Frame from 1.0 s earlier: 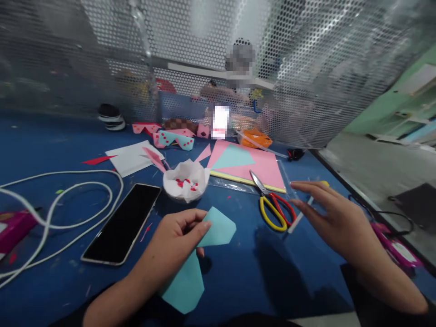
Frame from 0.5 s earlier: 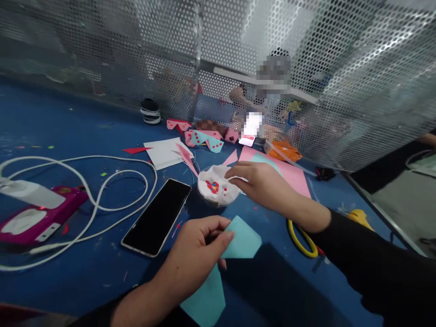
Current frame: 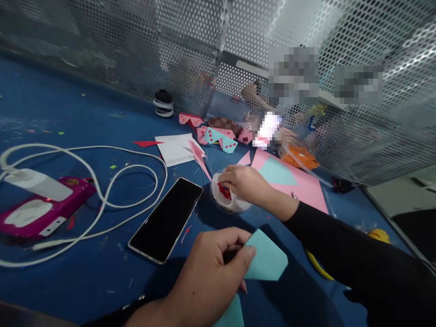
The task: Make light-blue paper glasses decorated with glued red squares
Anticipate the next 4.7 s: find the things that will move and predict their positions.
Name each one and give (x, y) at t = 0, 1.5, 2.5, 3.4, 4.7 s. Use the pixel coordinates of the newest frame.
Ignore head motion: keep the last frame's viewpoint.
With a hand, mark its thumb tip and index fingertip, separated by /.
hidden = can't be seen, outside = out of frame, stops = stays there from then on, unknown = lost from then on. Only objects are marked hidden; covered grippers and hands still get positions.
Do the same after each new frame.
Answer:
light-blue folded paper glasses: (249, 271) (237, 275) (245, 258) (246, 259) (252, 265)
left hand: (257, 250)/(269, 258) (258, 242)/(262, 247) (267, 239)/(255, 232) (264, 245)/(258, 233) (270, 248)/(270, 245)
right hand: (225, 181)/(224, 187) (243, 181)/(245, 181) (293, 224)/(285, 224) (290, 228)/(290, 234) (272, 243)/(273, 246)

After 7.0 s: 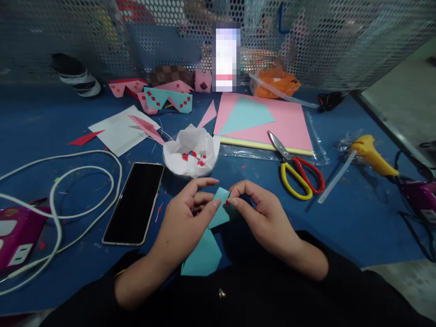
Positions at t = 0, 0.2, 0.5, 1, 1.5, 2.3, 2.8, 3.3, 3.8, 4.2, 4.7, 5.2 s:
light-blue folded paper glasses: (208, 231) (210, 230) (209, 233) (209, 235) (208, 233) (208, 232) (207, 233) (209, 219) (209, 217) (207, 217) (208, 218) (207, 222)
yellow hot glue gun: (369, 150) (369, 150) (369, 150) (369, 150) (369, 150) (369, 150) (369, 150) (369, 150) (365, 143) (364, 143) (416, 114) (252, 160)
small red paper square: (228, 201) (227, 200) (225, 200) (223, 199) (221, 199) hidden hidden (216, 185) stops
left hand: (223, 199)/(220, 189) (225, 201)/(228, 196) (228, 203)/(228, 200) (227, 202)/(228, 201) (227, 200)/(225, 199) (230, 203)/(222, 203) (225, 196)/(221, 198) (226, 197)/(215, 195) (224, 195)/(212, 190) (222, 196)/(210, 192) (224, 195)/(214, 192) (222, 200)/(217, 200)
right hand: (231, 196)/(232, 204) (230, 195)/(232, 203) (230, 195)/(231, 202) (228, 199)/(230, 203) (233, 195)/(232, 193) (231, 201)/(230, 197) (234, 198)/(234, 192) (277, 174)/(276, 157) (354, 155)/(366, 150) (354, 154)/(369, 147) (405, 135)/(408, 122) (266, 164)/(254, 157)

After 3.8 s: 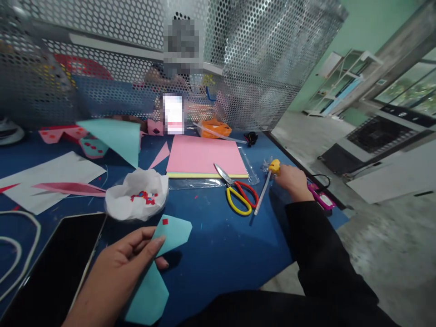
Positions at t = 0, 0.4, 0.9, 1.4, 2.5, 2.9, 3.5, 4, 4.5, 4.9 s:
light-blue folded paper glasses: (158, 262) (158, 262) (158, 263) (156, 267) (158, 262) (158, 264) (157, 265) (160, 264) (157, 264) (149, 272)
yellow hot glue gun: (275, 167) (275, 167) (285, 151) (200, 194) (202, 196) (202, 196) (202, 196) (202, 196) (209, 183) (213, 236)
clear crumpled plastic scrap: (266, 165) (266, 165) (266, 165) (266, 165) (276, 166) (272, 171) (261, 177) (233, 203) stops
left hand: (170, 232)/(164, 231) (171, 235)/(164, 233) (171, 233)/(167, 232) (169, 238)/(170, 240) (171, 234)/(166, 231) (173, 236)/(168, 235) (170, 236)/(166, 235) (172, 234)/(168, 233) (167, 236)/(168, 235) (164, 238)/(165, 238)
right hand: (273, 176)/(279, 171) (274, 174)/(280, 169) (288, 162)/(287, 154) (214, 194)/(204, 189) (272, 155)/(272, 156) (284, 176)/(282, 170) (259, 182)/(267, 173) (226, 206)/(216, 194) (213, 191)/(208, 181) (211, 248)/(204, 243)

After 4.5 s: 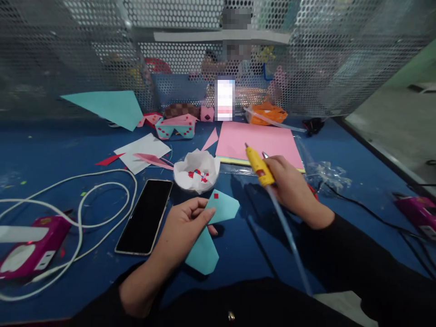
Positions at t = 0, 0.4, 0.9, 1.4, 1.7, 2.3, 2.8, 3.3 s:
yellow hot glue gun: (260, 167) (272, 218) (254, 223) (253, 225) (253, 225) (255, 225) (251, 223) (254, 225)
right hand: (262, 176)/(257, 165) (263, 229)/(256, 222) (249, 233)/(249, 227) (245, 233)/(249, 227) (247, 233)/(251, 229) (245, 230)/(253, 232) stops

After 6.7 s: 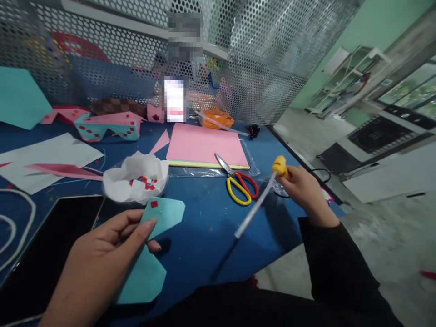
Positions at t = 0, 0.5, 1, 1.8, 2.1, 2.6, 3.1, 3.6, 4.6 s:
light-blue folded paper glasses: (150, 247) (152, 246) (150, 251) (144, 253) (82, 246) (28, 252) (39, 251) (39, 253) (51, 250)
yellow hot glue gun: (281, 168) (279, 149) (269, 173) (276, 178) (275, 178) stops
small red paper square: (154, 203) (156, 203) (155, 206) (149, 207) (63, 197) outside (2, 199) (2, 201) (17, 199)
left hand: (160, 215)/(154, 215) (162, 217)/(157, 217) (161, 219)/(158, 219) (155, 222)/(154, 220) (88, 217)/(85, 213) (18, 215)/(18, 214) (33, 214)/(43, 214) (36, 214)/(43, 216) (43, 213)/(55, 213)
right hand: (276, 175)/(281, 179) (276, 154)/(278, 151) (267, 184)/(268, 171) (277, 185)/(284, 186) (239, 196)/(238, 180) (139, 187)/(139, 190) (160, 181)/(163, 187) (160, 179)/(162, 186) (150, 174)/(150, 178)

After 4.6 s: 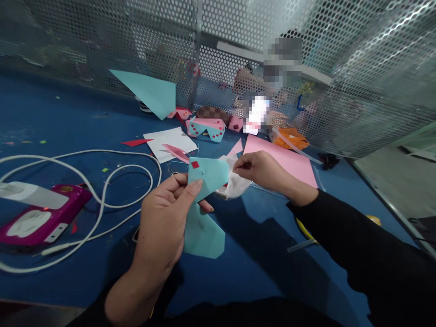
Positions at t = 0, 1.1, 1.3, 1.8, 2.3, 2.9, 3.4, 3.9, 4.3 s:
light-blue folded paper glasses: (202, 204) (203, 204) (202, 204) (202, 203) (202, 203) (202, 203) (203, 203) (243, 235) (272, 227)
small red paper square: (195, 164) (195, 164) (195, 164) (193, 163) (195, 164) (195, 164) (198, 166) (256, 200) (287, 201)
small red paper square: hidden hidden hidden hidden hidden (232, 162) (238, 155) (281, 222) (291, 220)
left hand: (207, 179)/(203, 180) (206, 179)/(202, 180) (207, 177)/(203, 178) (205, 178)/(201, 179) (206, 178)/(203, 178) (208, 177)/(202, 176) (211, 179)/(204, 179) (260, 215)/(255, 211) (285, 218)/(271, 201)
right hand: (238, 171)/(235, 174) (226, 180)/(224, 185) (225, 181)/(224, 185) (224, 180)/(226, 184) (222, 180)/(219, 183) (234, 160)/(234, 165) (239, 154)/(243, 159) (283, 219)/(284, 225) (295, 217)/(291, 222)

